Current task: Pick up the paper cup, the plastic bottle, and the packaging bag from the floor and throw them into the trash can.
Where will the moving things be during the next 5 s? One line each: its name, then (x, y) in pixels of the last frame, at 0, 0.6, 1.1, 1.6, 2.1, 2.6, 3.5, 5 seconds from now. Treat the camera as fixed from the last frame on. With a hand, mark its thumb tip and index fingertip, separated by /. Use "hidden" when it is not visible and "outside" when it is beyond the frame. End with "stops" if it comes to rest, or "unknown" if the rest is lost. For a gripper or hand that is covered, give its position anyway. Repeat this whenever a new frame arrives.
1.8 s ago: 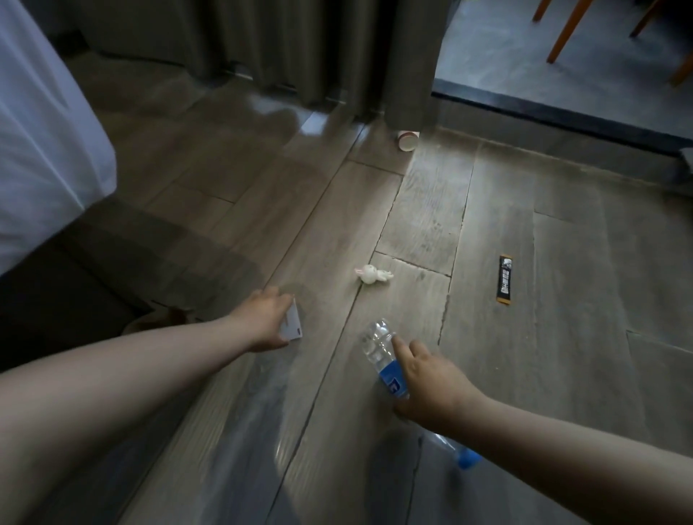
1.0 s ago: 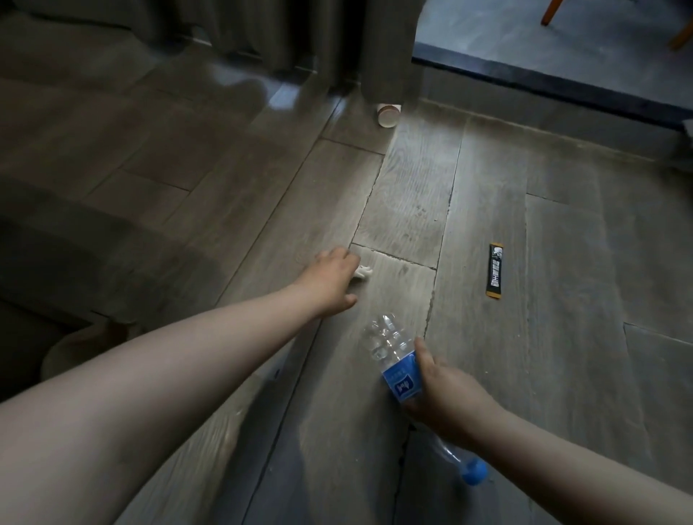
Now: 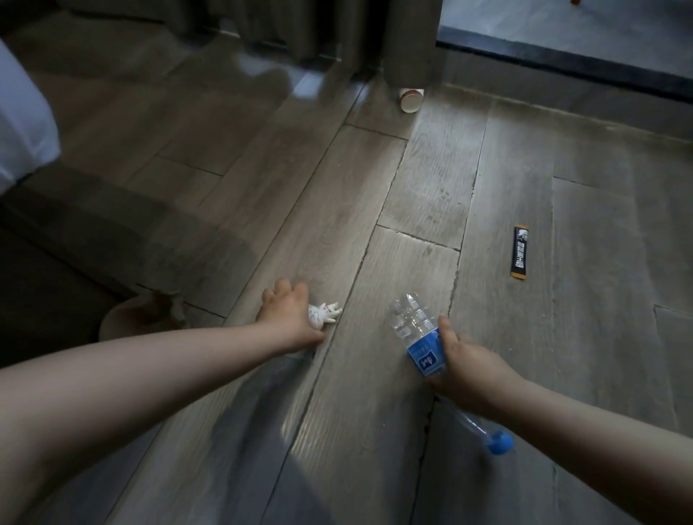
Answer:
clear plastic bottle with blue label: (442, 371) (422, 384) (420, 375) (420, 375) (425, 384) (381, 379) (375, 351) hidden
small white figurine: (322, 315) (308, 307) (327, 310) (295, 357) (301, 360) (174, 318) (217, 323) hidden
flat white packet: (299, 345) (299, 345) (299, 345) (305, 355) (308, 360) (178, 312) (224, 318) hidden
brown cardboard cup holder: (143, 316) (143, 316) (143, 316) (143, 316) (143, 316) (109, 318) (226, 302) hidden
left hand: (324, 332)/(302, 300) (292, 350)/(273, 308) (325, 319)/(315, 302) (302, 368)/(296, 327) (305, 370)/(301, 347) (201, 331)/(166, 313) (235, 346)/(214, 285) unknown
right hand: (424, 369)/(442, 304) (404, 381)/(417, 310) (403, 376)/(416, 305) (402, 378)/(416, 307) (406, 385)/(419, 311) (365, 381)/(376, 303) (354, 348)/(379, 283) unknown

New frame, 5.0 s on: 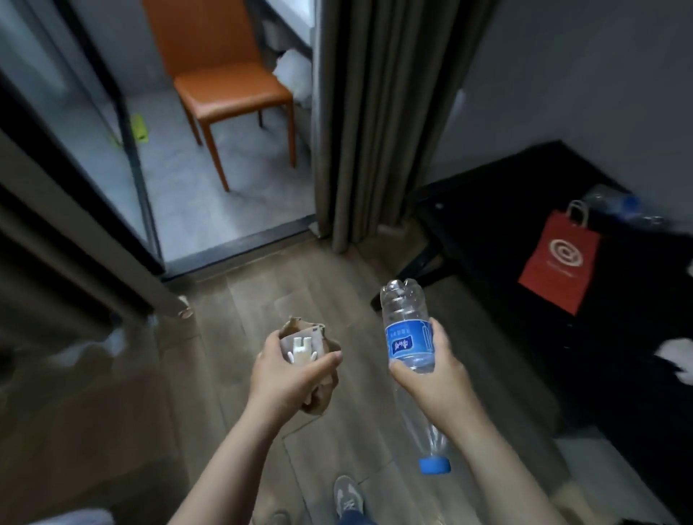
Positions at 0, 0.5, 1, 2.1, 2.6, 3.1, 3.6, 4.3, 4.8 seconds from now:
clear plastic bottle with blue label: (416, 373) outside hidden hidden hidden hidden hidden hidden hidden
small white figurine: (302, 352) outside hidden hidden hidden hidden hidden hidden hidden
flat white packet: (307, 342) outside hidden hidden hidden hidden hidden hidden hidden
brown cardboard cup holder: (315, 373) outside hidden hidden hidden hidden hidden hidden hidden
left hand: (340, 354)/(304, 331) outside unknown
right hand: (392, 361)/(430, 312) outside unknown

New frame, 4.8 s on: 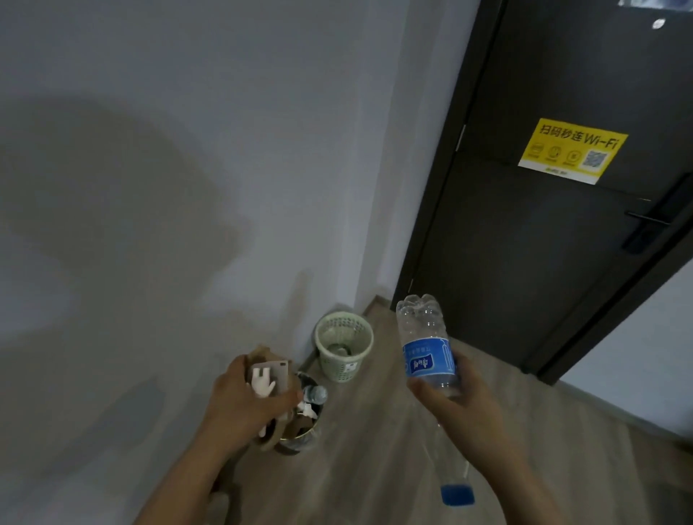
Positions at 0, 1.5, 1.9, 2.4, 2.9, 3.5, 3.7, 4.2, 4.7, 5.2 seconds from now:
clear plastic bottle with blue label: (435, 394) (372, 349) (360, 347) (335, 342) stops
small white figurine: (262, 383) (306, 359) (296, 385) (283, 391) (277, 404) (295, 378) (287, 385) (250, 421) (254, 427) hidden
flat white packet: (274, 376) (309, 362) (299, 390) (286, 396) (281, 408) (299, 382) (291, 388) (253, 428) (258, 432) (289, 396)
brown cardboard cup holder: (277, 395) (304, 359) (293, 388) (278, 395) (272, 408) (292, 380) (284, 387) (248, 427) (251, 432) (285, 399)
clear plastic bottle with green label: (314, 396) (314, 396) (314, 396) (314, 396) (312, 393) (352, 345) (347, 339) stops
clear plastic bottle with green label: hidden hidden hidden (287, 405) (287, 405) (284, 408) (283, 409) (281, 411) (292, 406) (325, 354)
left hand: (300, 393)/(267, 361) (322, 357)/(296, 355) (312, 384)/(282, 382) (298, 391)/(272, 390) (292, 404)/(266, 400) (310, 380)/(283, 372) (303, 385)/(276, 380) (267, 422)/(241, 417) (271, 426)/(243, 423) (304, 393)/(273, 390)
right hand: (414, 376)/(437, 344) (363, 328)/(369, 335) (350, 333)/(361, 334) (321, 374)/(328, 371) (311, 385)/(321, 380) (340, 337)/(357, 327) (330, 357)/(338, 352) (277, 410)/(291, 412) (290, 405)/(299, 412) (329, 355)/(336, 357)

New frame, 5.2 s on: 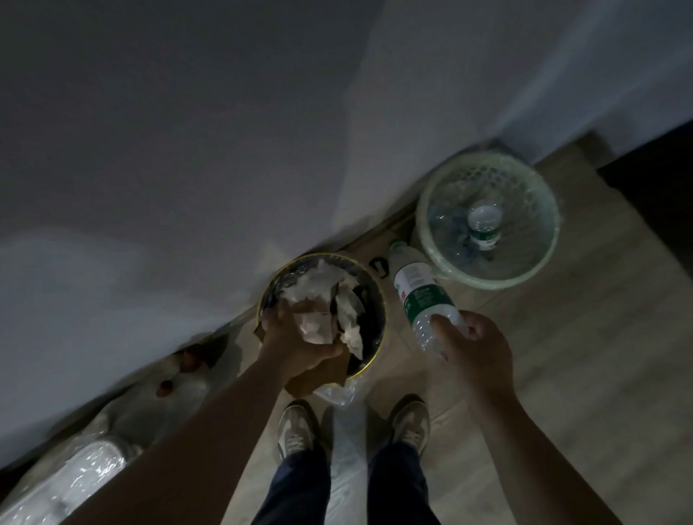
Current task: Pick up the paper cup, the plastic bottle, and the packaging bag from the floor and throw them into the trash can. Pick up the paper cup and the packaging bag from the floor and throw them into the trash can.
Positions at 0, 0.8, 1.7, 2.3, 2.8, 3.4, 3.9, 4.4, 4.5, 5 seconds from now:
flat white packet: (314, 327) hidden outside hidden hidden hidden hidden hidden hidden hidden
brown cardboard cup holder: (303, 328) hidden outside hidden hidden hidden hidden hidden hidden hidden
clear plastic bottle with green label: (423, 298) (496, 246) (496, 246) hidden hidden hidden hidden hidden hidden hidden
left hand: (340, 349)/(286, 298) (373, 319)/(362, 299) unknown
right hand: (433, 316)/(447, 314) (460, 268)/(489, 245) outside unknown

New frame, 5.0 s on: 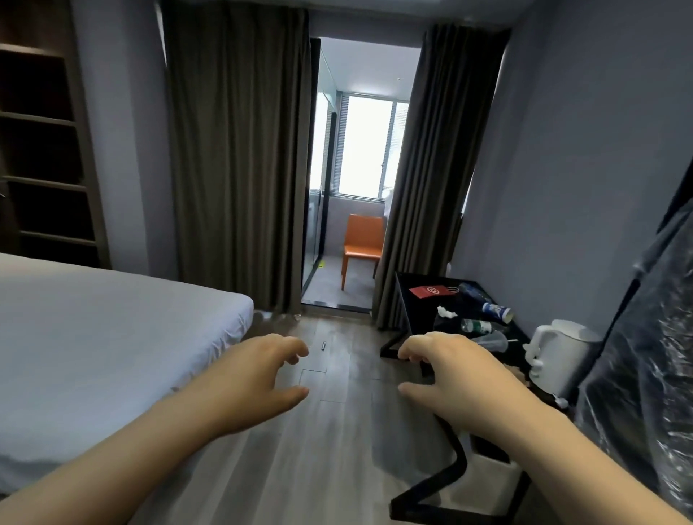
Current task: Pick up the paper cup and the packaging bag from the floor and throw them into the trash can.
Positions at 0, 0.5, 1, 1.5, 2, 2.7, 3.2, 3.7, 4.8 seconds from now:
left hand: (314, 386)/(316, 348) (323, 301)/(323, 287) (317, 277)/(316, 271) (300, 260)/(300, 257) (299, 248)/(298, 247) (297, 245)/(297, 246) (305, 247)/(305, 249) (316, 272)/(315, 273) (311, 330)/(313, 330)
right hand: (395, 379)/(390, 347) (369, 302)/(368, 292) (352, 277)/(351, 272) (325, 258)/(326, 256) (321, 250)/(322, 249) (317, 249)/(319, 250) (324, 253)/(326, 255) (332, 281)/(334, 284) (324, 344)/(327, 343)

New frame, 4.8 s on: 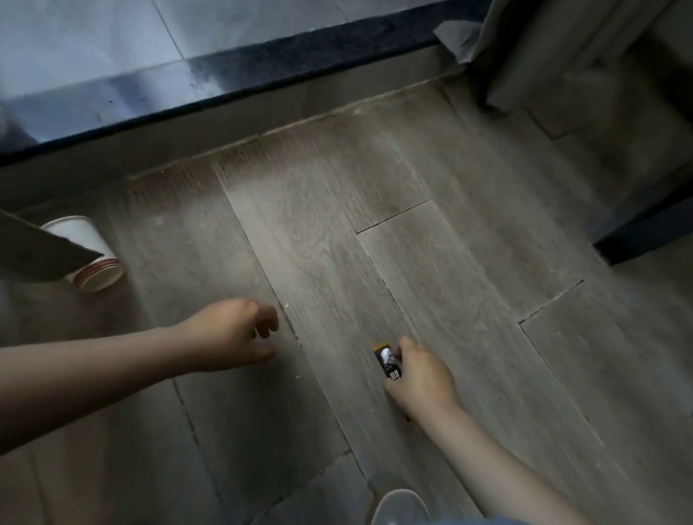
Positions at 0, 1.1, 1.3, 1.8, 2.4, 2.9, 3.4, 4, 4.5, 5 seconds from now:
white paper cup with red stripes: (84, 253) (51, 230) (23, 230) outside (129, 252) (234, 281) (267, 295) (279, 299) (263, 289) (259, 305)
black and orange stick sachet: (392, 370) (276, 331) (275, 330) (274, 328) (288, 328) (329, 330) (320, 339) (285, 352) (255, 341) (263, 330)
left hand: (278, 348)/(280, 325) (79, 246)/(33, 210) (63, 248)/(5, 219) (62, 264)/(19, 235) (150, 309)/(162, 267) (210, 293)/(183, 259) (270, 302)/(254, 300) (303, 328)/(256, 251) (278, 320)/(240, 276) (275, 339)/(245, 302)
right hand: (393, 372)/(398, 353) (273, 331)/(277, 317) (271, 329)/(274, 314) (269, 329)/(273, 314) (282, 328)/(286, 313) (320, 325)/(330, 312) (325, 326)/(326, 326) (357, 323)/(353, 318) (356, 321)/(355, 317) (362, 323)/(361, 319)

